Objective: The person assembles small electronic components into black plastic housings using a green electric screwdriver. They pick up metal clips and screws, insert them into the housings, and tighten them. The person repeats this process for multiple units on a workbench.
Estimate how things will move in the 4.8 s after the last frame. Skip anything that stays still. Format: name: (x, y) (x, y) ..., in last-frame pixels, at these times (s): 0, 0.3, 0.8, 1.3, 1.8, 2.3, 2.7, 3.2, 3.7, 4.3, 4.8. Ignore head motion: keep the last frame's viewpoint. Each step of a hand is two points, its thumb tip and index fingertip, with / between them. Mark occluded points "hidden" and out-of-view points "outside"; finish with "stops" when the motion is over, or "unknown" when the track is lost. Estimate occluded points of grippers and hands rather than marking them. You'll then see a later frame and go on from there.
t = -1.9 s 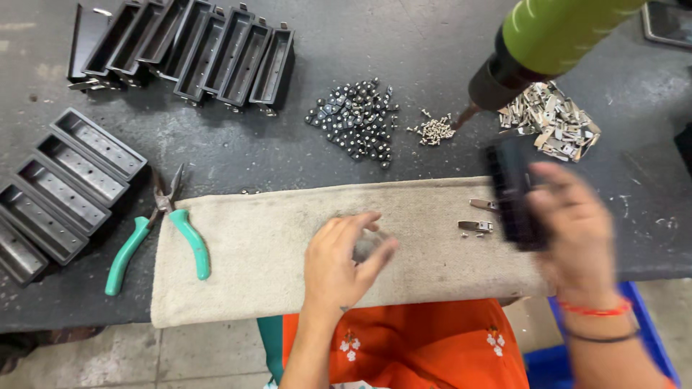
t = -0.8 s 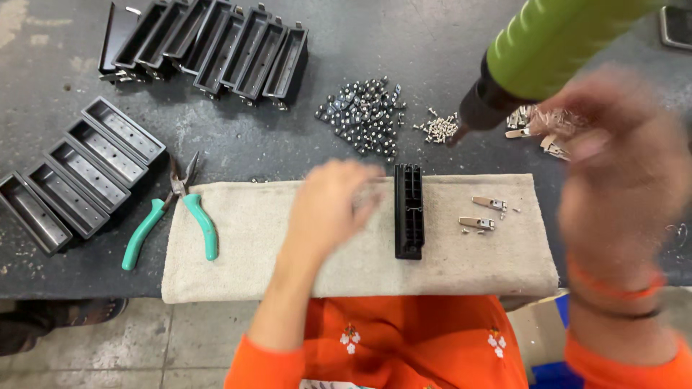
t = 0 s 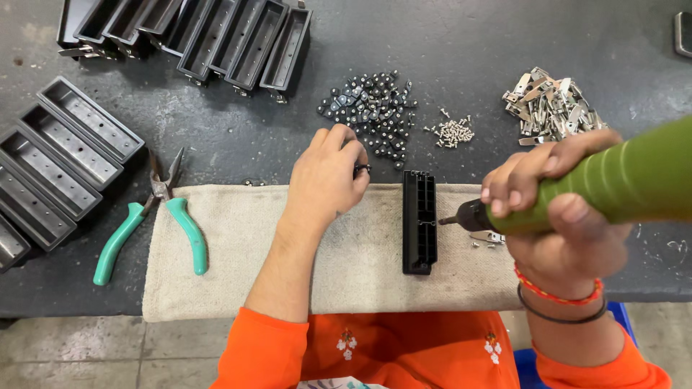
green electric screwdriver: (595, 186) (594, 187) (594, 198) (598, 174) (585, 169) (619, 127) (639, 163) (624, 159) (617, 160) (608, 146) (608, 133)
small black terminal with screw: (362, 169) (364, 165) hidden hidden hidden hidden (425, 216) stops
left hand: (361, 171)/(358, 162) (369, 169)/(362, 161) (376, 170)/(380, 153) (380, 170)/(382, 157) (380, 170)/(385, 158) (387, 163)/(390, 151) (422, 224)/(421, 214) (415, 231)/(417, 218) (414, 234)/(417, 224) (417, 232)/(420, 222) (422, 233)/(424, 221)
right hand: (569, 200)/(559, 184) (534, 206)/(535, 181) (513, 207)/(523, 187) (514, 192)/(524, 181) (482, 194)/(497, 176) (488, 184)/(507, 162) (532, 195)/(551, 175) (513, 199)/(532, 176) (506, 196)/(528, 175) (482, 179)/(507, 169) (486, 181)/(504, 169)

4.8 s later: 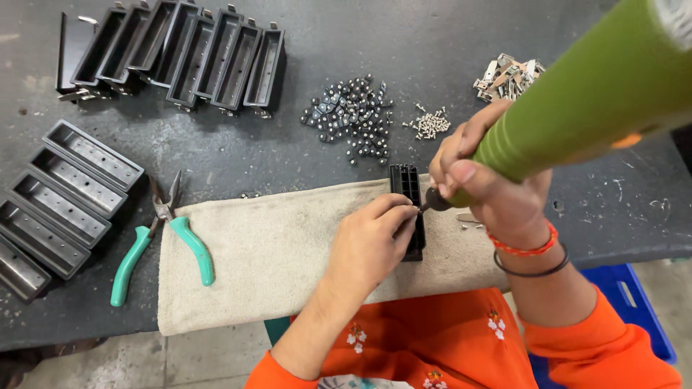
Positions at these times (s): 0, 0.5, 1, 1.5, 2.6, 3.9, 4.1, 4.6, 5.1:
green electric screwdriver: (573, 106) (572, 117) (560, 127) (538, 89) outside (645, 162) (642, 136) (641, 32) outside
black plastic housing: (408, 213) (407, 213) (409, 212) (408, 212) (387, 221) (397, 228) (398, 228) (389, 227) (393, 231)
left hand: (414, 222)/(414, 210) (425, 249)/(397, 213) (426, 250)/(399, 214) (427, 250)/(402, 217) (397, 229)/(380, 192) (407, 238)/(386, 205) (408, 237)/(386, 202) (390, 241)/(376, 201) (397, 242)/(379, 205)
right hand: (459, 164)/(474, 151) (459, 163)/(475, 147) (467, 165)/(481, 149) (442, 157)/(453, 141) (621, 156)/(604, 127) (582, 206)/(560, 163) (568, 194)/(542, 154) outside/(593, 66) (575, 80)/(559, 77)

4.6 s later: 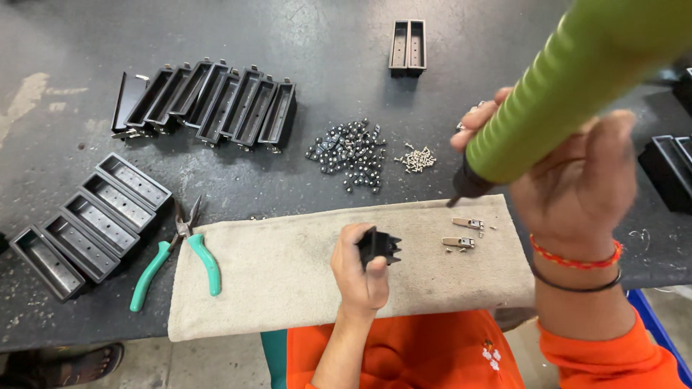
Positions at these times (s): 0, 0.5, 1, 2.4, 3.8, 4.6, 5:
green electric screwdriver: (562, 86) (514, 128) stops
black plastic housing: (377, 247) (381, 253) (379, 252) (381, 251) (386, 263) (387, 275) (388, 268)
silver metal clip: hidden hidden hidden (406, 231) (398, 262) (394, 273) (393, 264)
left hand: (378, 261)/(370, 227) (386, 262)/(374, 231) (386, 264)/(371, 232) (386, 262)/(373, 230) (410, 279)/(385, 230) (412, 280)/(385, 246) (418, 266)/(391, 235)
right hand: (621, 131)/(531, 111) (546, 124)/(533, 121) (495, 165)/(487, 157) (423, 223)/(420, 213) (412, 282)/(413, 260) (404, 296)/(410, 274) (448, 223)/(446, 208)

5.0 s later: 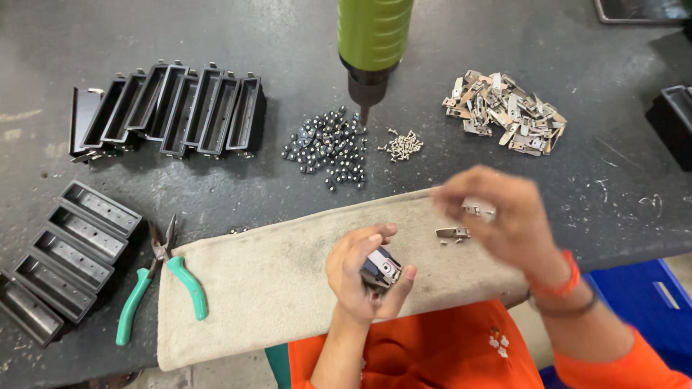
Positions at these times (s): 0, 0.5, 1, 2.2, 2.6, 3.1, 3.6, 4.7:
green electric screwdriver: (373, 38) (373, 38) (373, 38) (373, 38) (373, 38) (373, 38) (373, 38) (599, 142)
black plastic housing: (378, 270) (387, 269) (388, 270) (388, 269) (390, 265) (396, 256) stops
silver metal clip: (384, 266) (394, 266) (396, 264) (396, 262) (397, 260) (402, 250) stops
left hand: (412, 263)/(378, 236) (421, 265)/(387, 236) (424, 265)/(390, 234) (425, 263)/(390, 232) (424, 261)/(390, 230) (433, 257)/(398, 222) (428, 255)/(394, 223) (429, 243)/(391, 219)
right hand: (441, 212)/(437, 196) (429, 144)/(424, 137) (426, 151)/(429, 146) (432, 167)/(430, 159) (421, 275)/(413, 257) (433, 264)/(417, 251) (427, 261)/(423, 248) (552, 143)/(560, 113)

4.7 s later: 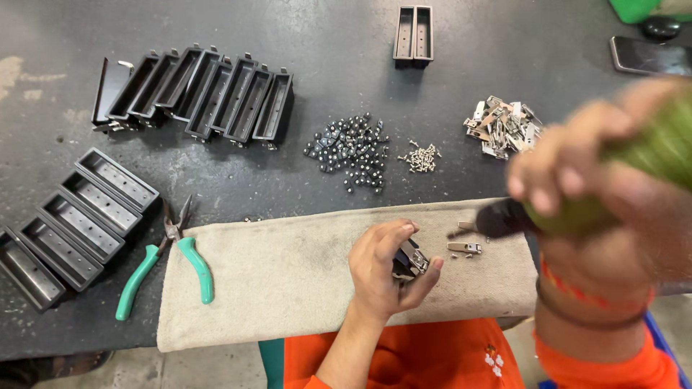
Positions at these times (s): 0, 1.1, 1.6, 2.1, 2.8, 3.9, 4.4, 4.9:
green electric screwdriver: (616, 178) (593, 263) (582, 272) (565, 264) (480, 148) stops
black plastic housing: (407, 261) (409, 263) (411, 262) (408, 258) (395, 276) (430, 272) (461, 234) (402, 219)
silver metal clip: (415, 257) (417, 257) (433, 260) (434, 259) (399, 276) (376, 278) hidden hidden
small silver screw: (421, 266) (424, 260) (441, 264) (441, 262) (408, 287) hidden hidden hidden
left hand: (440, 256)/(409, 227) (441, 259)/(411, 226) (456, 266)/(423, 229) (460, 264)/(425, 226) (437, 284)/(386, 236) (395, 299)/(357, 244) (426, 277)/(395, 224) (414, 234)/(387, 210)
right hand: (590, 171)/(597, 145) (631, 299)/(596, 248) (655, 295)/(641, 257) (643, 285)/(626, 261) (511, 233)/(480, 215) (476, 261)/(466, 244) (464, 240)/(493, 208) (463, 185)/(485, 157)

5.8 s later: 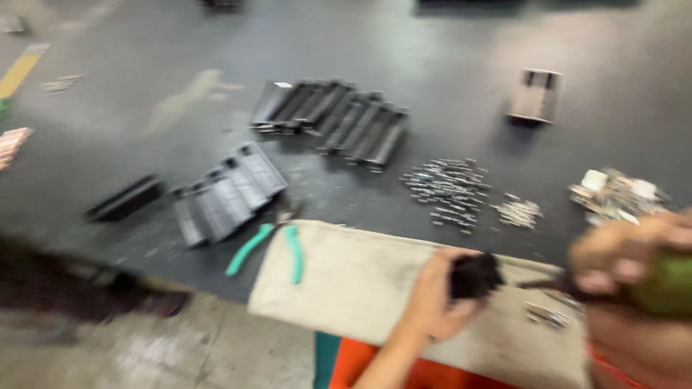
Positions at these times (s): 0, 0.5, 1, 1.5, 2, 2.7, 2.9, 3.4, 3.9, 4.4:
green electric screwdriver: (643, 283) outside outside outside (552, 100) stops
black plastic housing: (474, 277) (465, 284) (465, 287) (466, 284) (450, 295) (446, 290) (448, 290) (456, 283) stops
silver metal clip: hidden hidden hidden hidden hidden (627, 283) (637, 278) (473, 277) (479, 281) (474, 276)
left hand: (480, 298)/(469, 255) (482, 302)/(466, 263) (476, 309)/(468, 267) (479, 301)/(465, 264) (469, 309)/(449, 257) (464, 307)/(439, 253) (469, 306)/(442, 253) (469, 305)/(453, 250) (471, 305)/(456, 251) (465, 303)/(457, 259)
right hand: (673, 287)/(635, 260) (644, 306)/(607, 259) (602, 295)/(583, 259) (570, 269)/(563, 231) (611, 257)/(601, 241) (627, 289)/(637, 283) (633, 288)/(640, 268) (484, 305)/(500, 298) (484, 305)/(495, 290) (482, 307)/(490, 288)

